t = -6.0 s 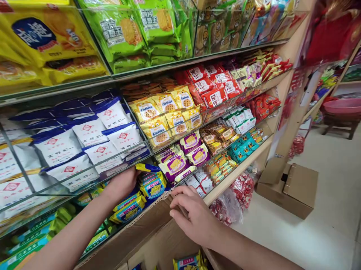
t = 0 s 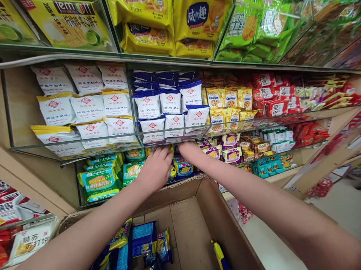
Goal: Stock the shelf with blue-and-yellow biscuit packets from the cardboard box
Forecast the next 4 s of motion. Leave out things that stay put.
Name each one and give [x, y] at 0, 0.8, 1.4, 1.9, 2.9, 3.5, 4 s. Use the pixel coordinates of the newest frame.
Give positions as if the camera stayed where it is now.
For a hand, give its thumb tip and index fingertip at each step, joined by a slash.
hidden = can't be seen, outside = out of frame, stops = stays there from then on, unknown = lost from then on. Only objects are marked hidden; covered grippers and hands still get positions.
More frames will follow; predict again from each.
blue-and-yellow biscuit packet: [144, 238] [144, 244] [151, 245] [146, 237] [181, 199] hidden hidden
left hand: [171, 166]/[172, 157] [138, 253]/[149, 226] [145, 234]/[155, 218] [143, 230]/[148, 225] [173, 198]/[179, 189] [184, 151]/[181, 145] [190, 150]/[184, 141]

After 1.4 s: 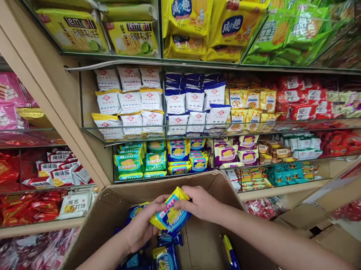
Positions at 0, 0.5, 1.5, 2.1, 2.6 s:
blue-and-yellow biscuit packet: [172, 213] [169, 207] [198, 182] hidden hidden
left hand: [167, 204]/[174, 195] [166, 201]/[169, 199] [192, 180]/[197, 174] [200, 144]/[198, 139] [206, 145]/[200, 136]
right hand: [174, 206]/[181, 204] [177, 194]/[176, 187] [210, 187]/[208, 166] [229, 192]/[225, 188] [228, 192]/[224, 191]

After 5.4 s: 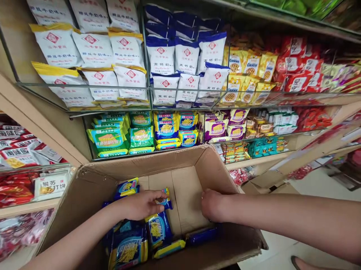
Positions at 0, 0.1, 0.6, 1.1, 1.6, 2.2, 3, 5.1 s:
blue-and-yellow biscuit packet: hidden [207, 213] [174, 185] [170, 174] [181, 169] [186, 116] [187, 119] hidden
blue-and-yellow biscuit packet: [161, 200] [161, 199] hidden hidden hidden hidden hidden [151, 198]
left hand: [165, 205]/[168, 197] [165, 201]/[168, 193] [164, 168]/[165, 171] [160, 168]/[165, 162] [174, 174]/[171, 152] [183, 119]/[181, 115] [187, 124]/[183, 111] [157, 196]/[162, 189]
right hand: [210, 212]/[213, 213] [206, 207]/[209, 208] [181, 166]/[182, 171] [191, 181]/[182, 172] [196, 174]/[191, 154] [218, 148]/[213, 144] [215, 152]/[211, 151] [159, 198]/[157, 193]

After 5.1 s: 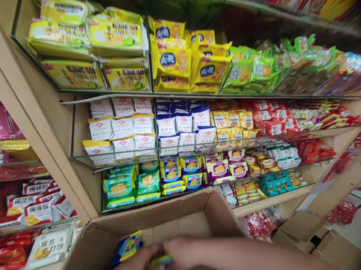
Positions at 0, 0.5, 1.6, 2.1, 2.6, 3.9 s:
blue-and-yellow biscuit packet: [161, 262] [168, 230] [192, 161] [192, 162] [193, 164] hidden
left hand: [167, 259]/[172, 248] [153, 209]/[154, 206] [194, 177]/[194, 174] [196, 175]/[195, 171] [194, 174]/[197, 169] [171, 213]/[168, 199]
right hand: [169, 262]/[167, 255] [173, 201]/[172, 211] [222, 182]/[220, 182] [220, 186]/[217, 186] [221, 189]/[218, 189] [192, 200]/[188, 204]

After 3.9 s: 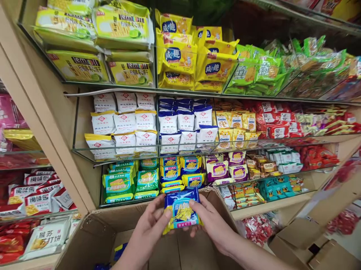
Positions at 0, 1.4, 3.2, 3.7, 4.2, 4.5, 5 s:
blue-and-yellow biscuit packet: [182, 209] [190, 165] hidden hidden hidden hidden hidden
blue-and-yellow biscuit packet: hidden hidden [126, 268] [153, 249] [166, 214] [165, 208] [181, 200]
left hand: [168, 211]/[166, 197] [191, 173]/[187, 156] outside [153, 246]/[157, 215] [153, 197]/[164, 192] [163, 207]/[149, 183] [172, 206]/[161, 184]
right hand: [190, 199]/[186, 203] [194, 170]/[193, 157] [171, 227]/[170, 228] [161, 251]/[164, 202] [182, 217]/[167, 210] [186, 209]/[180, 189] [188, 196]/[183, 185]

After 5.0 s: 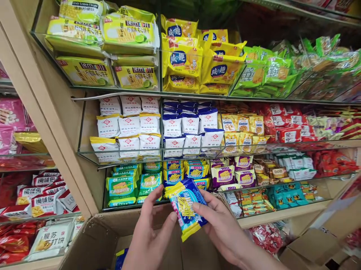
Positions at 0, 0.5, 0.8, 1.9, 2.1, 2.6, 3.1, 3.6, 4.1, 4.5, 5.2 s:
blue-and-yellow biscuit packet: [187, 207] [184, 231] [194, 207] [196, 169] [203, 174] [204, 175] [190, 176] [205, 174] [203, 173] [182, 174] [188, 166]
left hand: [177, 214]/[166, 190] [180, 228]/[173, 207] [189, 218]/[183, 212] [175, 186]/[182, 177] [179, 175]/[182, 172] [180, 172]/[178, 169] [174, 168]/[178, 167] [175, 172]/[177, 170] [173, 176]/[180, 171] [168, 203]/[175, 196] [182, 171]/[188, 160]
right hand: [193, 203]/[188, 191] [193, 230]/[189, 212] [204, 214]/[202, 202] [201, 178]/[205, 174] [209, 181]/[212, 177] [211, 183]/[214, 179] [196, 181]/[196, 173] [209, 183]/[211, 177] [208, 180]/[210, 175] [193, 179]/[194, 166] [189, 169]/[194, 168]

